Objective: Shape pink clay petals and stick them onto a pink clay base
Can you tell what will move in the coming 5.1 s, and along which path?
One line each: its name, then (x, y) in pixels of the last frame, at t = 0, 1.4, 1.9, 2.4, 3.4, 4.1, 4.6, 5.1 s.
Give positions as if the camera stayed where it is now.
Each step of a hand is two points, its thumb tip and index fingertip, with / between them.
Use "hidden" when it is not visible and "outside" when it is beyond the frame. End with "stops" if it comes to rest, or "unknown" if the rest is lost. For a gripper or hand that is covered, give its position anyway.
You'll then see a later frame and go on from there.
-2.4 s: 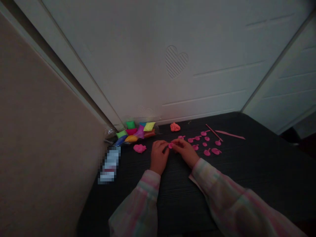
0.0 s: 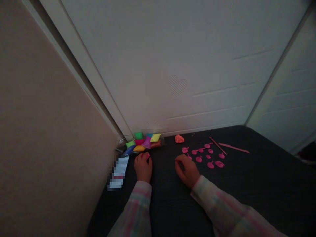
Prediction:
large pink clay lump: (146, 156) (165, 163) (168, 163) (169, 163) (169, 161) (171, 155) (170, 154) (168, 157)
left hand: (150, 158)/(149, 153) (166, 162)/(165, 158) (166, 163)/(167, 153) (169, 167)/(170, 155) (170, 162)/(169, 163) (166, 158)/(166, 157) (167, 156)/(164, 150) (172, 159)/(169, 152)
right hand: (177, 164)/(174, 162) (169, 169)/(167, 163) (170, 171)/(167, 159) (169, 167)/(169, 164) (172, 165)/(170, 163) (176, 157)/(177, 155) (174, 157)/(176, 154) (171, 161)/(169, 157)

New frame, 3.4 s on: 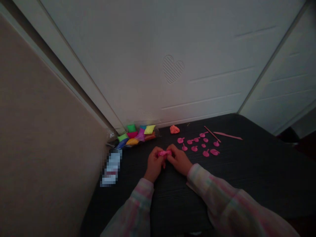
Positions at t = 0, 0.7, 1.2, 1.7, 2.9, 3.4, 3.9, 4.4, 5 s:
large pink clay lump: (164, 153) (167, 146) (166, 146) (164, 148) (157, 151) (155, 153) (154, 155) (152, 155) (163, 151)
left hand: (166, 154)/(164, 155) (161, 150)/(162, 149) (162, 148)/(159, 142) (167, 151)/(165, 144) (158, 151)/(159, 146) unknown
right hand: (167, 156)/(166, 154) (172, 148)/(172, 146) (170, 149)/(172, 145) (167, 152)/(165, 149) (170, 151)/(168, 147) (170, 150)/(168, 146) (170, 151)/(168, 147) (169, 151)/(167, 147) (166, 159)/(162, 148)

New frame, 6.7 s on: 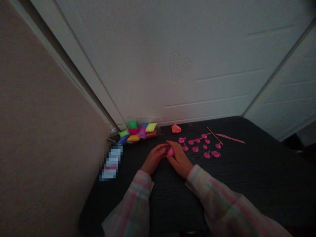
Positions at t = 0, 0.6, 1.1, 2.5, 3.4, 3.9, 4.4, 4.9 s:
large pink clay lump: (170, 153) (167, 155) (155, 144) (167, 148) (166, 147) (167, 148) stops
left hand: (166, 150)/(169, 146) (170, 162)/(172, 150) (157, 144)/(158, 143) (167, 149)/(167, 144) (162, 145)/(163, 141) (165, 148)/(164, 142) (167, 152)/(167, 145) (165, 147)/(165, 143)
right hand: (169, 156)/(166, 142) (167, 162)/(165, 142) (167, 158)/(167, 140) (170, 147)/(169, 145) (167, 156)/(168, 141) (167, 157)/(169, 147) (168, 155)/(170, 149) (171, 149)/(168, 146)

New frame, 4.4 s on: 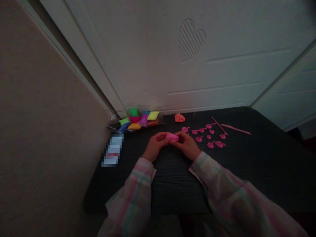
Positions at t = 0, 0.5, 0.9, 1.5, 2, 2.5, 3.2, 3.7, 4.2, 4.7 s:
left hand: (170, 140)/(170, 133) (168, 136)/(168, 131) (172, 140)/(170, 134) (170, 141)/(167, 130) (169, 141)/(170, 132) (174, 143)/(170, 129) (174, 142)/(171, 132) (173, 142)/(171, 138) (171, 139)/(170, 145) (173, 141)/(171, 136)
right hand: (171, 143)/(172, 138) (174, 137)/(170, 134) (173, 138)/(169, 133) (170, 141)/(170, 136) (177, 134)/(172, 134) (173, 138)/(173, 139) (174, 137)/(175, 140) stops

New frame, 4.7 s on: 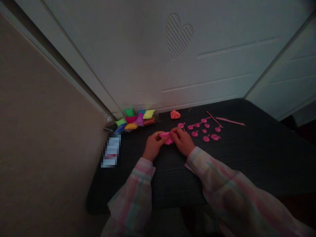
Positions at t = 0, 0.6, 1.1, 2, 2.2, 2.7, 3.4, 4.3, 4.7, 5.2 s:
left hand: (168, 138)/(167, 134) (170, 141)/(166, 142) (163, 134)/(165, 139) (166, 136)/(166, 143) (160, 132)/(165, 141) (168, 137)/(169, 135) (169, 138)/(167, 135) (169, 139)/(169, 137) (167, 139)/(169, 135) (168, 137)/(168, 134)
right hand: (171, 134)/(169, 134) (170, 133)/(171, 139) (166, 138)/(167, 138) (167, 136)/(168, 135) (167, 137)/(168, 134) (174, 130)/(172, 136) (171, 132)/(170, 134) (170, 134)/(171, 138) (168, 136)/(168, 134) (177, 127)/(175, 135)

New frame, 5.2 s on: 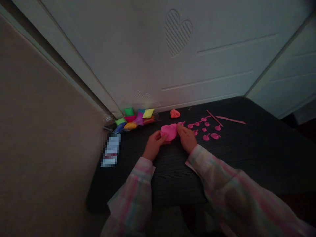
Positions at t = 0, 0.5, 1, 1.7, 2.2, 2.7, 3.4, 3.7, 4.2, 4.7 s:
large pink clay lump: (169, 132) (160, 133) (167, 138) (167, 138) (168, 137) (170, 137) (162, 132) (163, 136) (165, 139) (168, 134)
left hand: (168, 136)/(168, 133) (160, 133)/(161, 129) (166, 137)/(166, 134) (168, 139)/(169, 136) (168, 136)/(168, 136) (171, 139)/(170, 137) (164, 135)/(164, 134) (164, 135)/(164, 138) (160, 131)/(165, 138) (168, 136)/(169, 139)
right hand: (177, 126)/(175, 134) (167, 136)/(169, 135) (168, 136)/(169, 135) (168, 136)/(169, 132) (175, 128)/(171, 130) (175, 128)/(175, 136) (169, 135)/(167, 132) (168, 133)/(169, 138) (167, 134)/(167, 137) (175, 128)/(173, 137)

